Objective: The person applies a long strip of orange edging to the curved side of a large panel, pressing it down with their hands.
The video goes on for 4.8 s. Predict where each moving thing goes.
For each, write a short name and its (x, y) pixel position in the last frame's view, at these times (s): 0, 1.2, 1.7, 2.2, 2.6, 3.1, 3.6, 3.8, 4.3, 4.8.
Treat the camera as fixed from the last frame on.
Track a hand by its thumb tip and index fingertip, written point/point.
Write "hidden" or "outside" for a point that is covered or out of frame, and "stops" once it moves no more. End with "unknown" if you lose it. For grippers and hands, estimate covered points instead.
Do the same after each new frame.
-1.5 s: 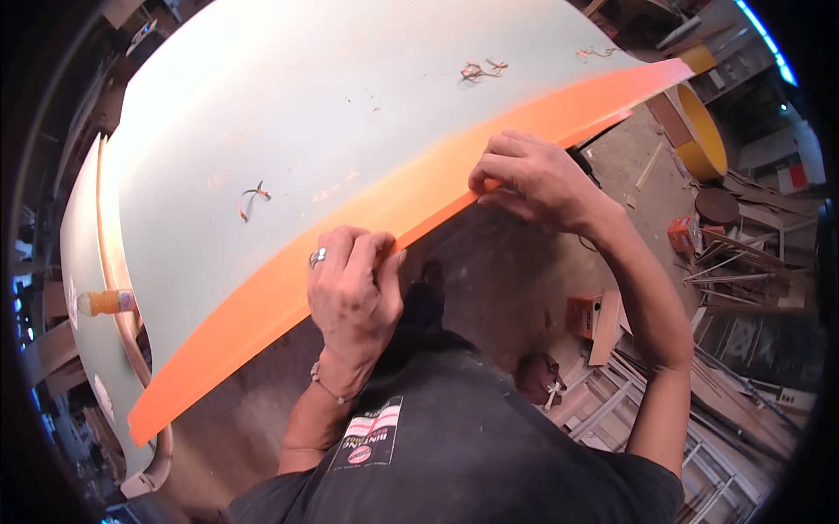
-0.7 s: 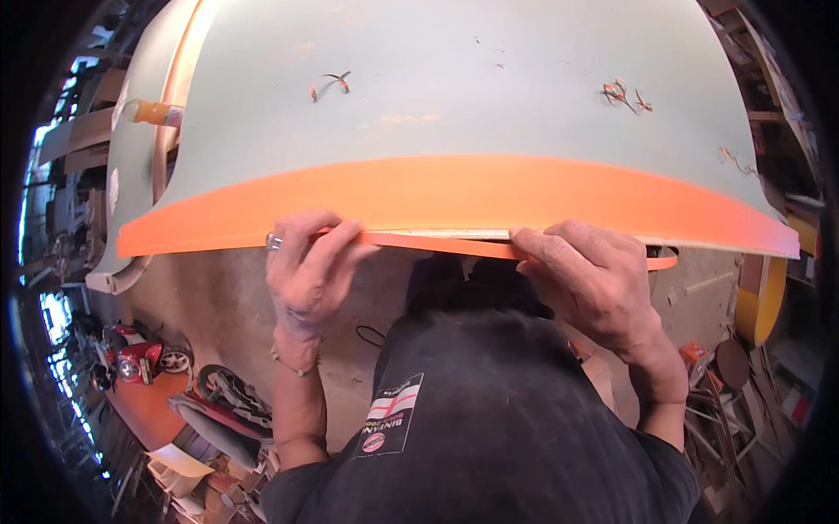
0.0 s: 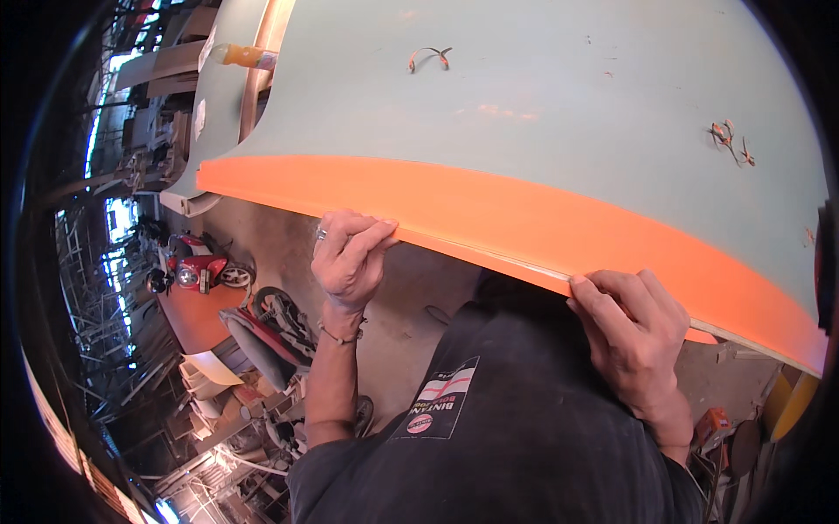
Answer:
long orange edging strip: (505, 266) (541, 274) (534, 264) (524, 242) (515, 235) (392, 208) (350, 200) (413, 202) (380, 210) (382, 209)
left hand: (396, 231)/(392, 223) (484, 266)/(485, 247) (512, 260)/(519, 252) (396, 213)/(386, 204) (406, 211)/(386, 194) (322, 195)/(301, 187) (335, 188)/(274, 171) (312, 189)/(253, 177) (316, 195)/(303, 188) (286, 196)/(272, 185)
right hand: (580, 295)/(583, 281) (582, 287)/(582, 268) (558, 275)/(560, 262) (563, 264)/(561, 247) (595, 257)/(598, 245) (418, 213)/(420, 197) (308, 182)/(315, 175) (300, 178)/(303, 173) (351, 204)/(341, 196) (322, 207)/(309, 194)

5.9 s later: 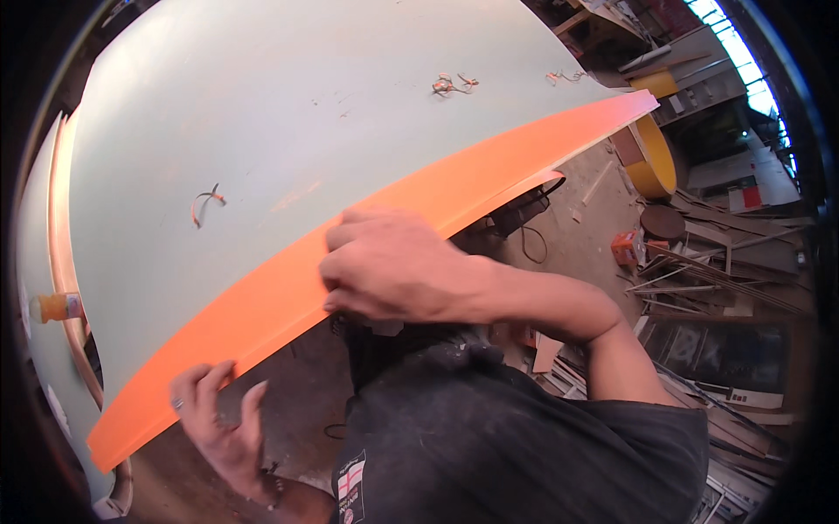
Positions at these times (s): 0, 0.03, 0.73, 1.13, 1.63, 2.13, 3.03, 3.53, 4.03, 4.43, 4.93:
long orange edging strip: (413, 249) (433, 246) (499, 210) (521, 210) (522, 201) (530, 197) (518, 199) (513, 200) (479, 205) (446, 222) (457, 189)
left hand: (259, 385)/(233, 361) (280, 370)/(254, 344) (447, 253)/(448, 222) (462, 258)/(463, 225) (500, 230)/(496, 209) (518, 227)/(517, 195) (535, 200)/(534, 184) (425, 261)/(419, 252) (413, 272)/(372, 251) (317, 307)/(304, 303) (268, 322)/(256, 317)
right hand: (345, 301)/(351, 276) (369, 290)/(376, 261) (529, 208)/(530, 188) (581, 186)/(572, 170) (564, 183)/(560, 170) (563, 182)/(559, 171) (554, 177)/(557, 169) (553, 185)/(547, 172) (518, 213)/(512, 182) (446, 257)/(438, 221) (359, 316)/(341, 290)

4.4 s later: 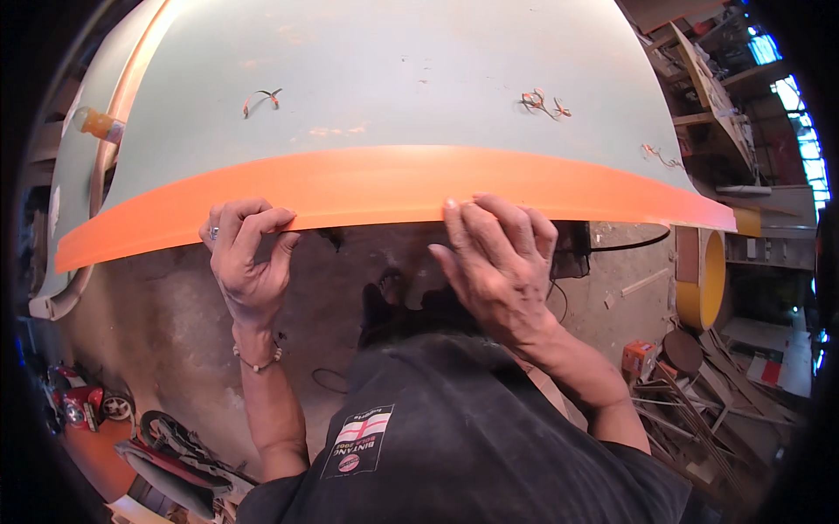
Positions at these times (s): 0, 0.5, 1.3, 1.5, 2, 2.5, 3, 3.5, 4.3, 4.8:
long orange edging strip: (459, 214) (497, 197) (610, 209) (613, 222) (608, 225) (613, 230) (633, 224) (641, 220) (666, 222) (689, 220)
left hand: (298, 231)/(284, 218) (253, 223)/(243, 212) (571, 208)/(581, 194) (574, 224)/(587, 208) (602, 236)/(612, 219) (612, 238)/(620, 225) (643, 237)/(648, 223) (645, 240)/(652, 222) (659, 237)/(663, 224) (680, 240)/(685, 228)
right hand: (444, 250)/(450, 207) (321, 254)/(317, 220) (649, 220)/(652, 208) (664, 234)/(665, 224) (656, 236)/(659, 224) (657, 237)/(661, 228) (662, 239)/(665, 226) (699, 235)/(701, 225) (693, 238)/(698, 230) (716, 243)/(720, 232)

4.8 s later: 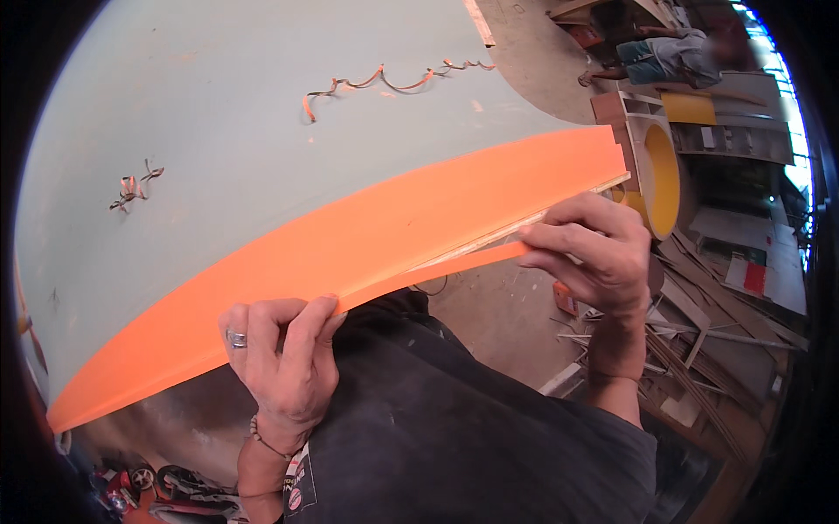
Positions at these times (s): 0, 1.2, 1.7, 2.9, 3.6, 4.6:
long orange edging strip: (216, 360) (302, 319) (318, 313) (306, 313) (265, 321) (218, 356)
left hand: (338, 315)/(325, 300) (460, 243)/(458, 227) (456, 240)/(454, 233) (439, 250)/(454, 236) (453, 230)/(458, 212) (357, 245)/(352, 242)
right hand: (520, 261)/(527, 233) (532, 224)/(541, 201) (605, 197)/(608, 180) (604, 187)/(609, 172) (599, 179)/(609, 152) (412, 235)/(417, 228)

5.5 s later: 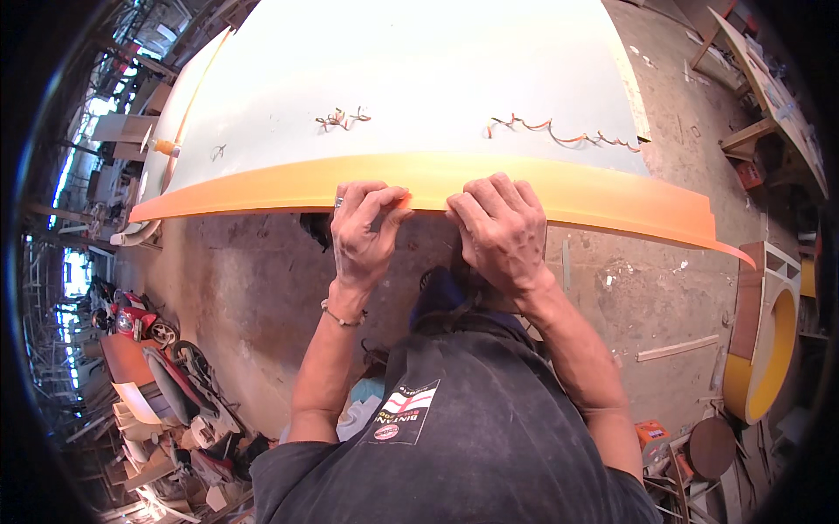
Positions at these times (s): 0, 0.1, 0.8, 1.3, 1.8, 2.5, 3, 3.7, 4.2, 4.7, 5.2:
long orange edging strip: (328, 206) (326, 206) (353, 208) (305, 210) (290, 213) (294, 223) (307, 156) (290, 165) (286, 164) (284, 170) (330, 142)
left hand: (406, 206)/(399, 195) (411, 209)/(406, 194) (466, 220)/(464, 212) (360, 219)/(353, 201) (346, 223)/(337, 211) (347, 219)/(346, 213) (344, 177)/(340, 188) (391, 183)/(389, 193) (358, 182)/(356, 185) (308, 182)/(302, 181) (376, 171)/(375, 164)
right hand: (461, 211)/(465, 210) (460, 212)/(463, 209) (646, 238)/(648, 230) (477, 211)/(479, 208) (408, 230)/(410, 215) (463, 211)/(460, 199) (412, 170)/(420, 170) (400, 184)/(408, 170) (386, 174)/(390, 169) (410, 162)/(413, 161) (492, 167)/(502, 162)

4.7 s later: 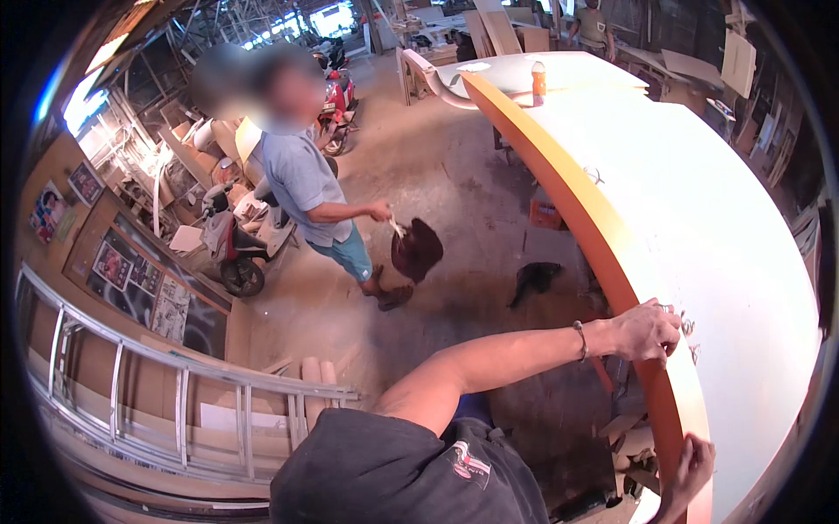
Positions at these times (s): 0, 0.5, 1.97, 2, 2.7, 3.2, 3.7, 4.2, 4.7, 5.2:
long orange edging strip: (655, 321) (664, 325) (620, 298) (618, 299) (609, 262) (616, 268) (634, 322) (671, 412) (682, 441) (682, 410)
left hand: (662, 367)/(660, 357) (675, 415)/(677, 405) (598, 274)/(600, 257) (592, 261)/(593, 244) (601, 252)/(597, 233) (593, 234)/(590, 223) (603, 279)/(610, 263) (660, 432)/(668, 428) (667, 428)/(674, 428) (684, 506)/(689, 500)
right hand: (690, 443)/(689, 441) (693, 493)/(695, 493) (671, 454)/(674, 453) (673, 462)/(677, 462) (632, 299)/(638, 302) (590, 238)/(599, 246) (639, 352)/(649, 354) (671, 514)/(678, 523) unknown

